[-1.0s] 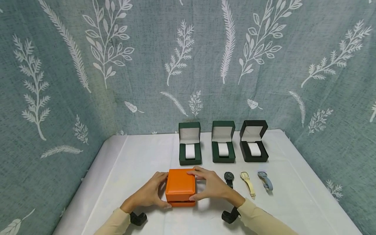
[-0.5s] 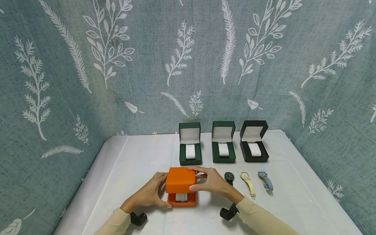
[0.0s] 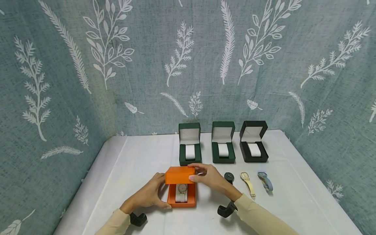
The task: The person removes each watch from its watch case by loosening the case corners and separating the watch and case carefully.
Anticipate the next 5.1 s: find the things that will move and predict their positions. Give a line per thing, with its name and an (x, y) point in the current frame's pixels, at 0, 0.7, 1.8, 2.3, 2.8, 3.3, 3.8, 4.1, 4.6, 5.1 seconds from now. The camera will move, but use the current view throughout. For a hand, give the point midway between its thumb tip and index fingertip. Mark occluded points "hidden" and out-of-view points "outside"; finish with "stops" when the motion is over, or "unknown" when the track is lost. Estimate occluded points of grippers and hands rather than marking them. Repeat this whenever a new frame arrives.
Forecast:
right hand: (184, 170) (186, 161) (188, 160) (189, 178) (187, 186) stops

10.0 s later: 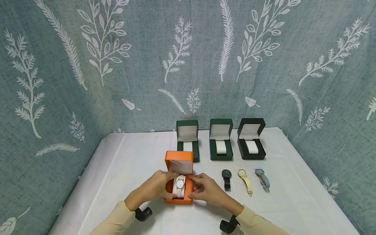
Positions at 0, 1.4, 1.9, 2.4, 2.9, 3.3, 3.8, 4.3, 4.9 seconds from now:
white-strap watch with round white dial: (180, 183) (179, 185) (179, 180) (179, 180) (180, 180) (177, 175) (180, 179) (183, 180) (184, 177)
right hand: (184, 185) (182, 185) (182, 186) (182, 186) (182, 186) (182, 186) (179, 183) (177, 183) (178, 180)

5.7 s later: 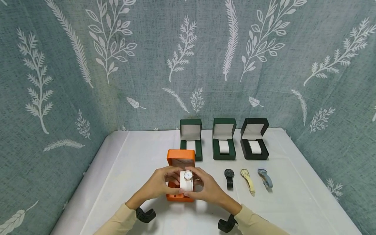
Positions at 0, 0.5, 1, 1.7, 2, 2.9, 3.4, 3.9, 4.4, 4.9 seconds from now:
white-strap watch with round white dial: (188, 176) (189, 176) (189, 176) (191, 177) (195, 177) (208, 176) (208, 177) (208, 176) (200, 180) (202, 179)
right hand: (180, 179) (181, 180) (181, 178) (184, 180) (188, 181) (200, 178) (201, 177) (201, 174) (200, 174) (200, 178)

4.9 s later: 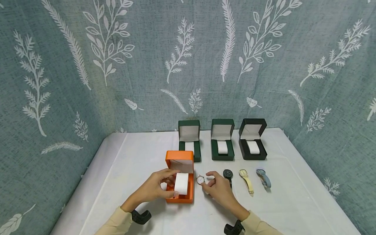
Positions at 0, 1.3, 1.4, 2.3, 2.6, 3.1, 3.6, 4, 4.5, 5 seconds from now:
right hand: (199, 179) (201, 177) (199, 177) (185, 187) (184, 187) (184, 184) stops

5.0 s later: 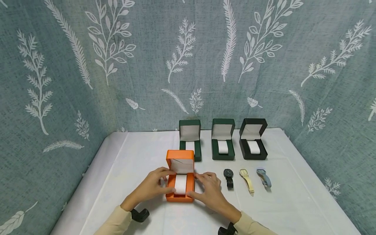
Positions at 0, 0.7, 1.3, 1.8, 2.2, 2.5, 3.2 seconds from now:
orange watch box: (180, 173) (181, 174) (174, 168) (164, 160) (156, 153) (153, 149) (155, 144)
white watch cushion: (180, 184) (180, 184) (174, 179) (165, 170) (156, 163) (153, 157) (155, 153)
left hand: (172, 181) (165, 183) (159, 177) (150, 170) (142, 162) (140, 157) (143, 152)
right hand: (185, 182) (186, 187) (179, 182) (171, 171) (161, 163) (158, 158) (158, 153)

